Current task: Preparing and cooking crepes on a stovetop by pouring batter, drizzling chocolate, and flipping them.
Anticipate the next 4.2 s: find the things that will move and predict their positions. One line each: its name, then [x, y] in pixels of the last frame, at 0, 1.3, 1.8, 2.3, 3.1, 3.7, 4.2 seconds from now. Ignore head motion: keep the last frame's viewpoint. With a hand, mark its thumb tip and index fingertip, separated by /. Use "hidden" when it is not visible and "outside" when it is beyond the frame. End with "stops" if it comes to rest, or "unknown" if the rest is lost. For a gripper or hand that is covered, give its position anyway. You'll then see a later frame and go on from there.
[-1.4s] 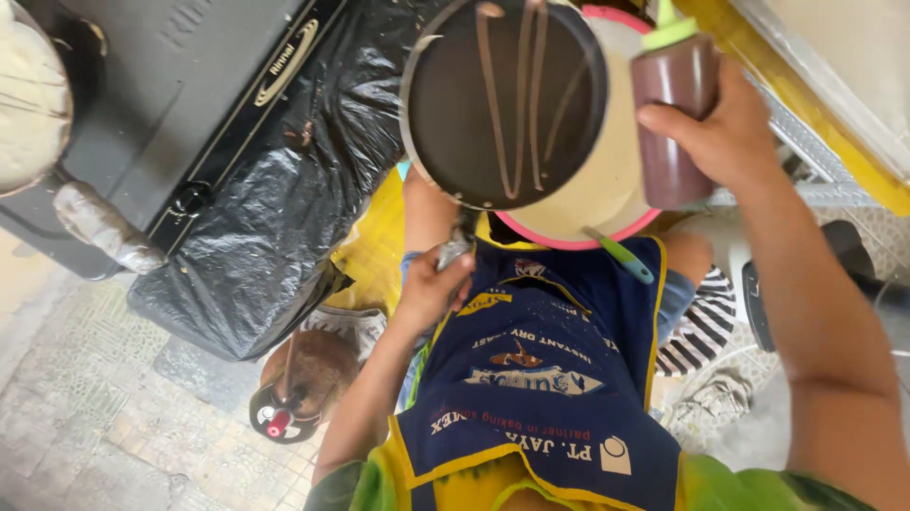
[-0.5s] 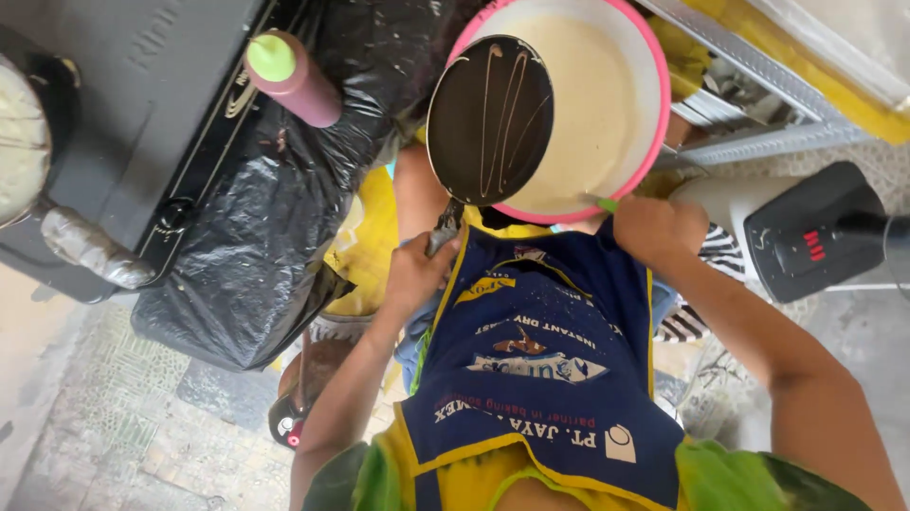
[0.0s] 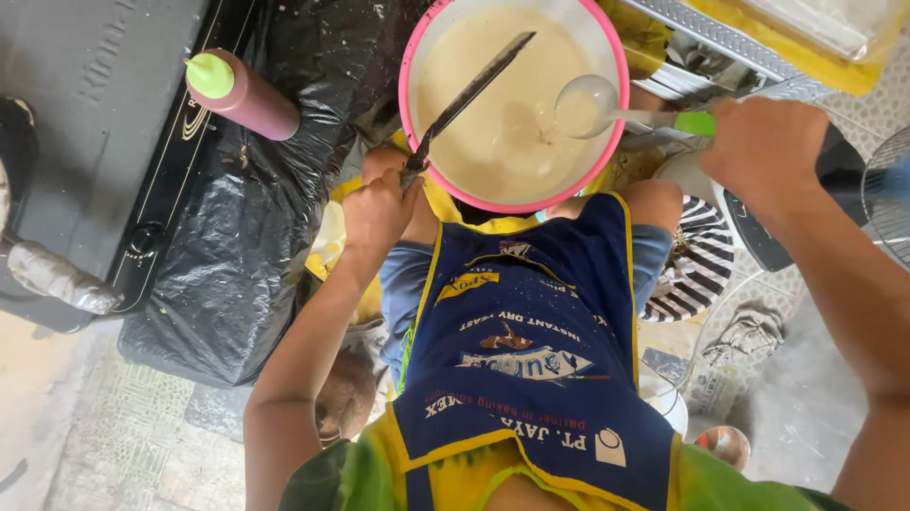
black frying pan with wrapped handle: [476, 88] [485, 43] [538, 113] [555, 100] [506, 89] [512, 100] [466, 75]
ladle with green handle: [647, 118] [549, 110] [585, 107] [624, 86] [592, 148] [558, 187] [578, 199]
left hand: [421, 185]/[392, 188] [470, 153]/[480, 177] [491, 196]/[480, 213] [497, 213]/[491, 228] [428, 202]/[400, 196] [441, 192]/[421, 186] [448, 191]/[434, 206]
right hand: [724, 145]/[724, 125] [636, 170]/[627, 130] [639, 171]/[643, 142] [680, 178]/[690, 129] [637, 189]/[637, 168] [593, 209]/[584, 192] [439, 110]/[441, 102]

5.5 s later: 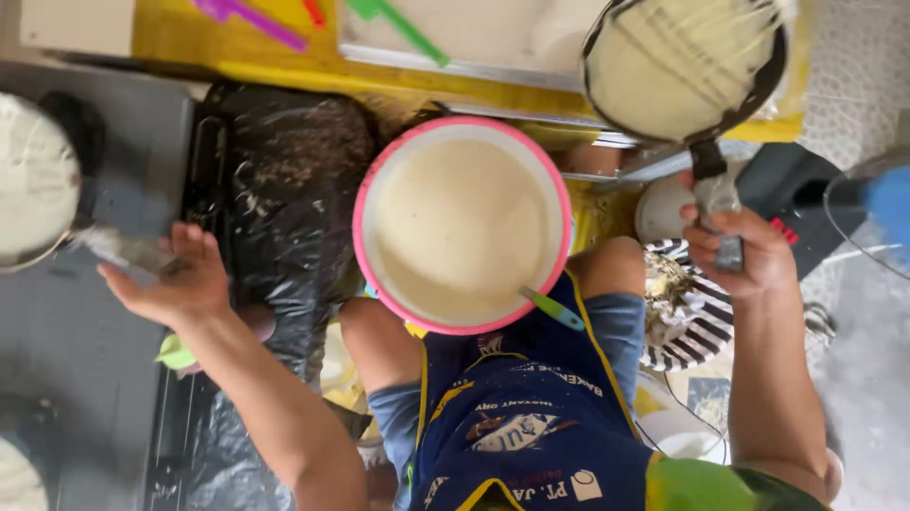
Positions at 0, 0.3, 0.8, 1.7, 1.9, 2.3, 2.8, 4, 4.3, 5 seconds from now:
black frying pan with wrapped handle: [20, 182] [100, 193] [100, 193] hidden hidden hidden hidden hidden hidden hidden
black frying pan with wrapped handle: [684, 57] [793, 18] [782, 24] outside [258, 367] [462, 301] [419, 286] [425, 279] [438, 250] [371, 258]
chocolate squeeze bottle with green cap: [192, 349] [192, 349] [192, 349] [220, 334] [326, 343] [519, 319] [525, 307] [222, 322] stops
ladle with green handle: [543, 302] [543, 302] [543, 302] [543, 302] [543, 302] [543, 302] [543, 302] [537, 270] [578, 248] [468, 255]
crepe with chocolate stripes: [680, 60] [720, 14] [730, 34] stops
left hand: [109, 267]/[170, 235] [378, 291]/[418, 296] [447, 305]/[458, 301] outside [343, 458]/[354, 475] [466, 397]/[465, 409] [431, 403]/[438, 414] [419, 372]/[405, 388] [410, 341]/[381, 347] [371, 334]/[387, 351]
right hand: [713, 218]/[688, 187] [761, 122]/[815, 67] [741, 90]/[794, 40] [219, 363]/[210, 303] [315, 371]/[302, 291] [515, 344]/[515, 281] [491, 329]/[510, 261] [573, 263]/[577, 264] [660, 257]/[654, 234] [573, 277]/[546, 249]

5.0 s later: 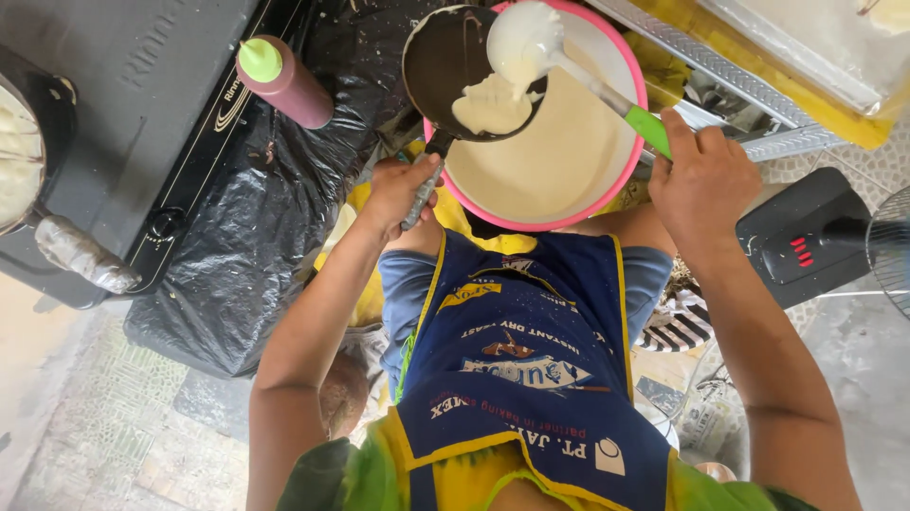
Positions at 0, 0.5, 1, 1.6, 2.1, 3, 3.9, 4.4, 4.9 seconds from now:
black frying pan with wrapped handle: [473, 74] [498, 66] [548, 134] [583, 129] [532, 102] [533, 112] outside [0, 146] outside
black frying pan with wrapped handle: [11, 156] [11, 156] [11, 156] [11, 156] [11, 156] [11, 156] [43, 139] outside outside
ladle with green handle: [591, 88] [592, 117] [610, 127] [640, 121] [621, 181] [574, 221] [579, 219] stops
crepe with chocolate stripes: [13, 156] [13, 156] [13, 156] [13, 156] [13, 156] [13, 156] [232, 20] outside outside
left hand: [437, 157]/[440, 186] [487, 195]/[495, 211] [508, 187]/[494, 212] [517, 225]/[509, 240] [456, 206]/[424, 203] [461, 205]/[444, 201] [269, 182]/[284, 197] [81, 227]/[117, 226] [292, 209]/[244, 226]
right hand: [670, 160]/[668, 111] [692, 203]/[675, 151] [664, 199]/[673, 160] [701, 214]/[713, 165] [665, 223]/[663, 198] [562, 226]/[574, 204] outside [537, 96]/[470, 79] [850, 124]/[865, 118]

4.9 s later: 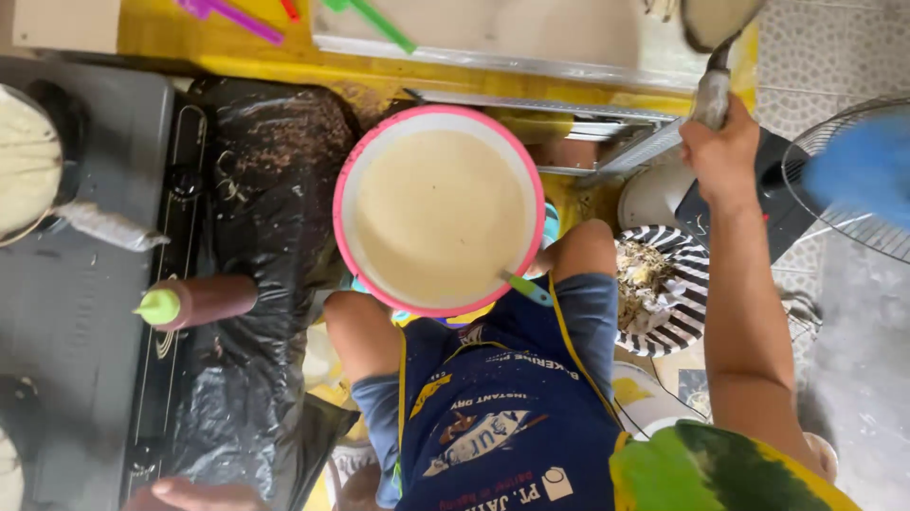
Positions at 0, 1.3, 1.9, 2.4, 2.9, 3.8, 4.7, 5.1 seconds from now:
black frying pan with wrapped handle: [721, 17] [144, 328] hidden hidden [156, 245] [207, 351] [437, 231] [415, 234]
chocolate squeeze bottle with green cap: [202, 301] hidden hidden hidden hidden [208, 279] [481, 275] [423, 253]
crepe with chocolate stripes: [721, 16] hidden [651, 14] hidden hidden hidden [675, 8] [675, 8]
left hand: [191, 452]/[156, 485] [349, 417]/[303, 393] unknown
right hand: [686, 125]/[697, 115] [315, 292]/[316, 317] outside/[708, 4] unknown

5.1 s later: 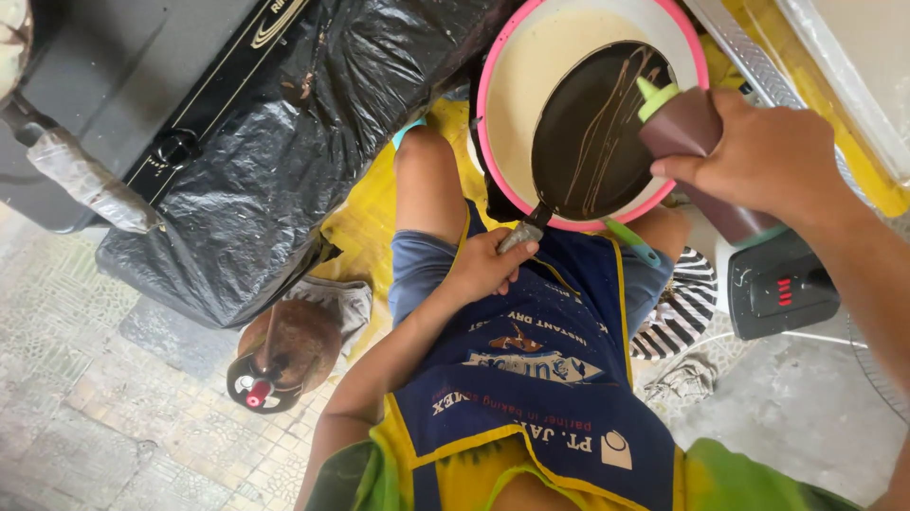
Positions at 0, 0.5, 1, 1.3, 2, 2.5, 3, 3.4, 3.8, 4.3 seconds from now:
black frying pan with wrapped handle: [604, 131] [176, 59] [490, 64] [594, 109] [619, 95] [609, 54] [639, 35] [652, 140] [692, 135] [726, 152]
chocolate squeeze bottle with green cap: [707, 159] [469, 31] [369, 4] stops
ladle with green handle: [626, 237] [626, 237] [631, 217] [635, 204] [703, 178] [727, 102] [702, 142] [691, 139] [743, 159] [755, 151]
left hand: [534, 243]/[524, 256] [356, 233]/[356, 221] [460, 244]/[449, 249] [509, 219]/[492, 225] [523, 166]/[504, 173] [515, 143]/[509, 174] [563, 158]/[568, 175] [579, 178]/[559, 194] [575, 210]/[554, 218] [594, 227]/[577, 236]
right hand: [650, 177]/[700, 123] [442, 65]/outside [565, 193]/[573, 164] [663, 218]/[663, 229] [781, 246]/[771, 226] [776, 202]/[798, 157] [760, 241]/[775, 198] [720, 223]/[733, 197] [754, 254]/[777, 224] [768, 246]/[796, 218]

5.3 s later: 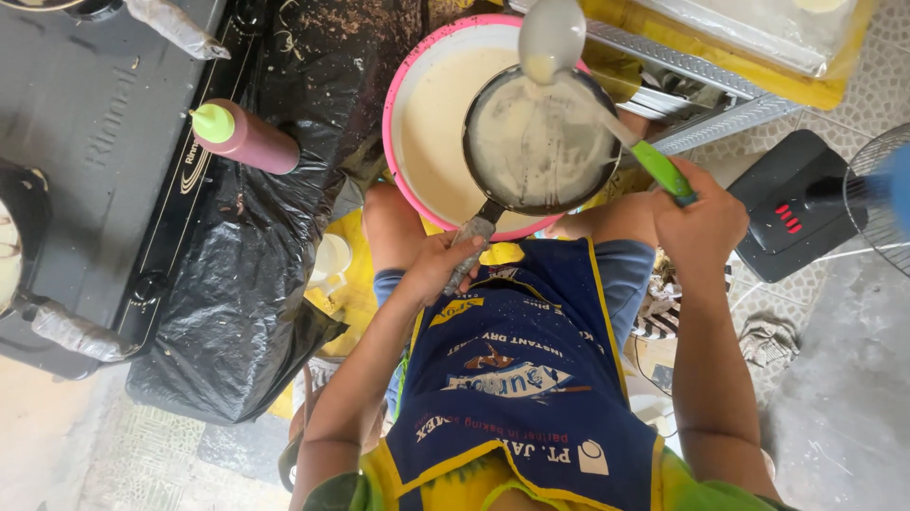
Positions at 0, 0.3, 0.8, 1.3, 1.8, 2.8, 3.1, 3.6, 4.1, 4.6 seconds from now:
black frying pan with wrapped handle: [45, 4] hidden hidden hidden outside outside outside outside [183, 92] [142, 244]
black frying pan with wrapped handle: [542, 138] [492, 117] [515, 131] [500, 95] [442, 29] outside stops
chocolate squeeze bottle with green cap: [245, 138] [245, 138] [245, 138] [245, 138] [245, 138] [245, 138] [245, 138] [245, 138] [274, 127] [306, 116]
ladle with green handle: [611, 122] [608, 158] [556, 214] [556, 227] [556, 227] [556, 227] [556, 227] [556, 227] [556, 227] hidden
left hand: [480, 238]/[480, 248] [435, 233]/[415, 226] [422, 220]/[417, 203] [444, 211]/[432, 204] [410, 172]/[418, 191] [205, 19]/[259, 6] [472, 165]/[498, 198] [513, 191]/[525, 208] [404, 260]/[381, 238] [283, 338]/[301, 338]
right hand: [666, 196]/[671, 158] [657, 213]/[660, 188] [591, 237]/[584, 217] [477, 207]/[499, 188] outside/[98, 1] [754, 110]/[726, 86] [803, 102]/[877, 57] [820, 75]/[897, 19] [400, 159]/[387, 172] [280, 141]/[306, 71]

